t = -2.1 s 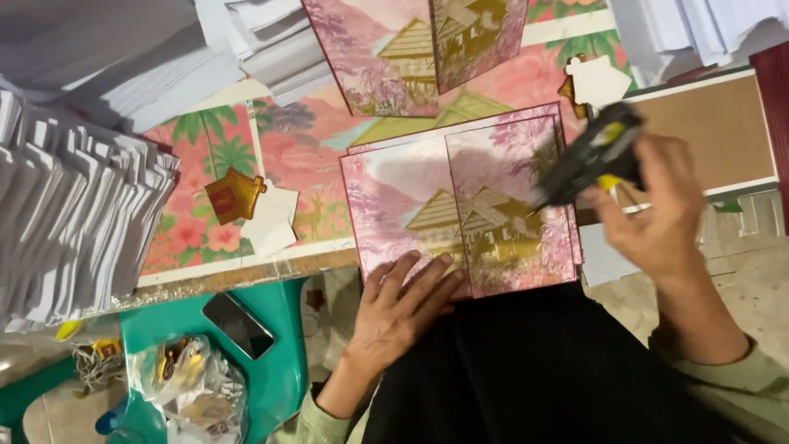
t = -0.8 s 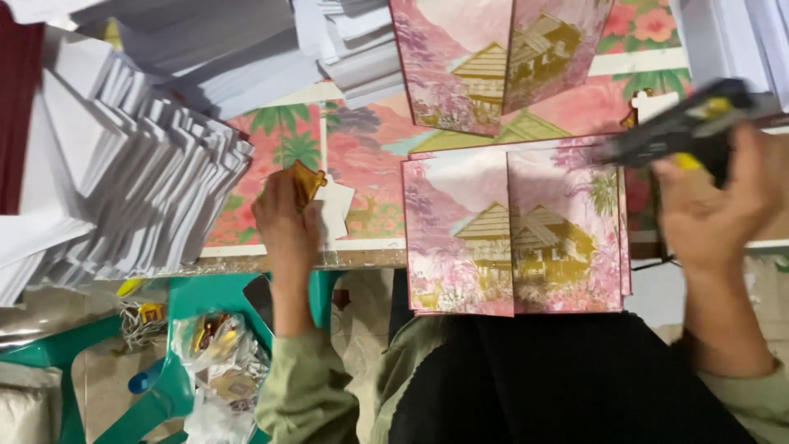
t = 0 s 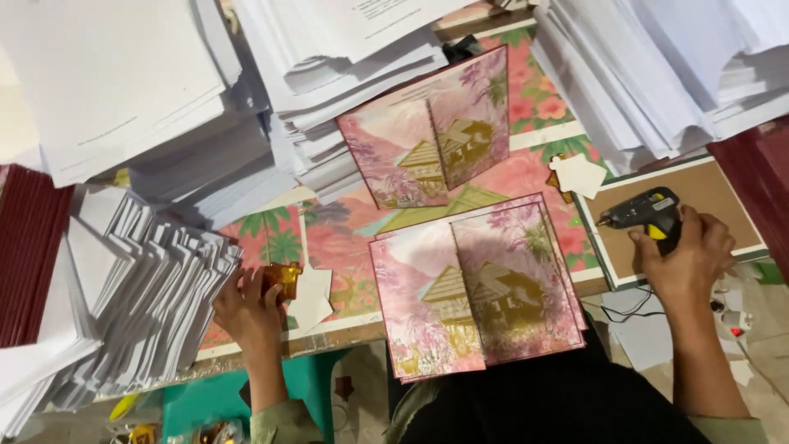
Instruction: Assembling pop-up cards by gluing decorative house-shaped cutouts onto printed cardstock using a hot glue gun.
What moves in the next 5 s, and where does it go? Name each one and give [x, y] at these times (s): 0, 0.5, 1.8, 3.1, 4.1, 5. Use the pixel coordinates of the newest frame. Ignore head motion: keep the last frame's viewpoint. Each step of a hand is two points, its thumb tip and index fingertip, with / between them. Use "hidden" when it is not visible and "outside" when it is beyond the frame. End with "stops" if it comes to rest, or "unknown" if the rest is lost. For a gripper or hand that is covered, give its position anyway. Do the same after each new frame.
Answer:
gold and maroon house cutout: [282, 279] [282, 278] [291, 272] [297, 276] [290, 276] [478, 288]
left hand: [271, 285]/[263, 273] [272, 290]/[263, 274] [303, 289]/[283, 294] [304, 268]/[285, 292] [305, 273]/[307, 306] [474, 345]/[441, 286]
right hand: [638, 235]/[684, 210] [638, 239]/[679, 215] [655, 280]/[685, 260] [671, 300]/[691, 287] [482, 323]/[483, 289] [500, 283]/[495, 260]

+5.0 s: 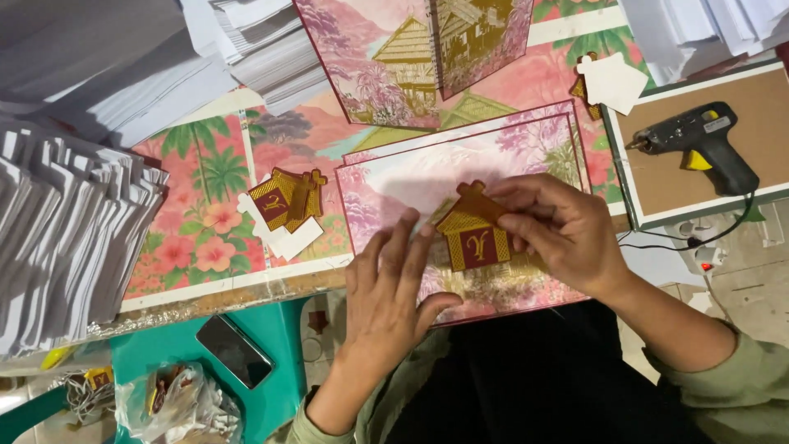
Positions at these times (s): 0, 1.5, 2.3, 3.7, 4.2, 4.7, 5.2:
black hot glue gun: [693, 138] hidden [697, 128] [694, 85] [685, 126] stops
pink printed gatefold card: [422, 55] [530, 56] hidden hidden outside hidden hidden
pink printed gatefold card: [466, 222] [478, 246] hidden hidden hidden hidden hidden
gold and maroon house cutout: [277, 200] [277, 200] [277, 200] [277, 200] [259, 200] [244, 200] [465, 233]
left hand: [464, 300]/[425, 229] [465, 315]/[438, 276] [461, 328]/[481, 298] [327, 242]/[293, 229] [312, 185]/[297, 161] [232, 211]/[236, 211] [459, 277]/[423, 258]
right hand: [502, 224]/[498, 194] [693, 21]/outside [689, 163]/[739, 130] [668, 133]/[722, 92] outside unknown

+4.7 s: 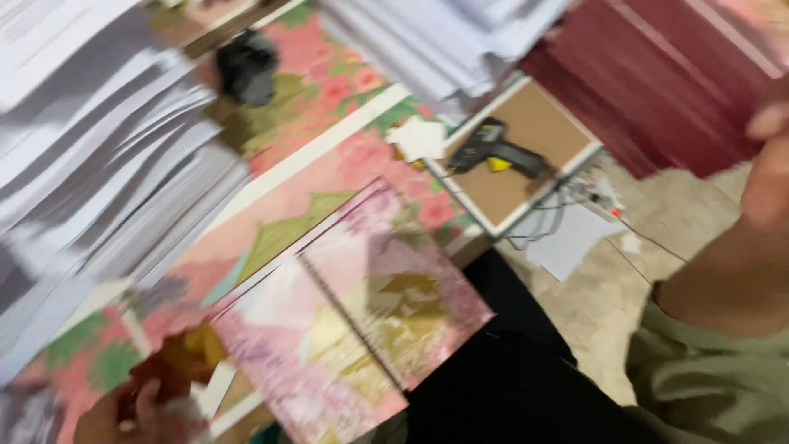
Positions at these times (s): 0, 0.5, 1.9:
gold and maroon house cutout: [166, 370] [323, 339] [366, 328]
left hand: [155, 388]/[162, 384] [336, 380]/[303, 376] [304, 436]/[290, 378]

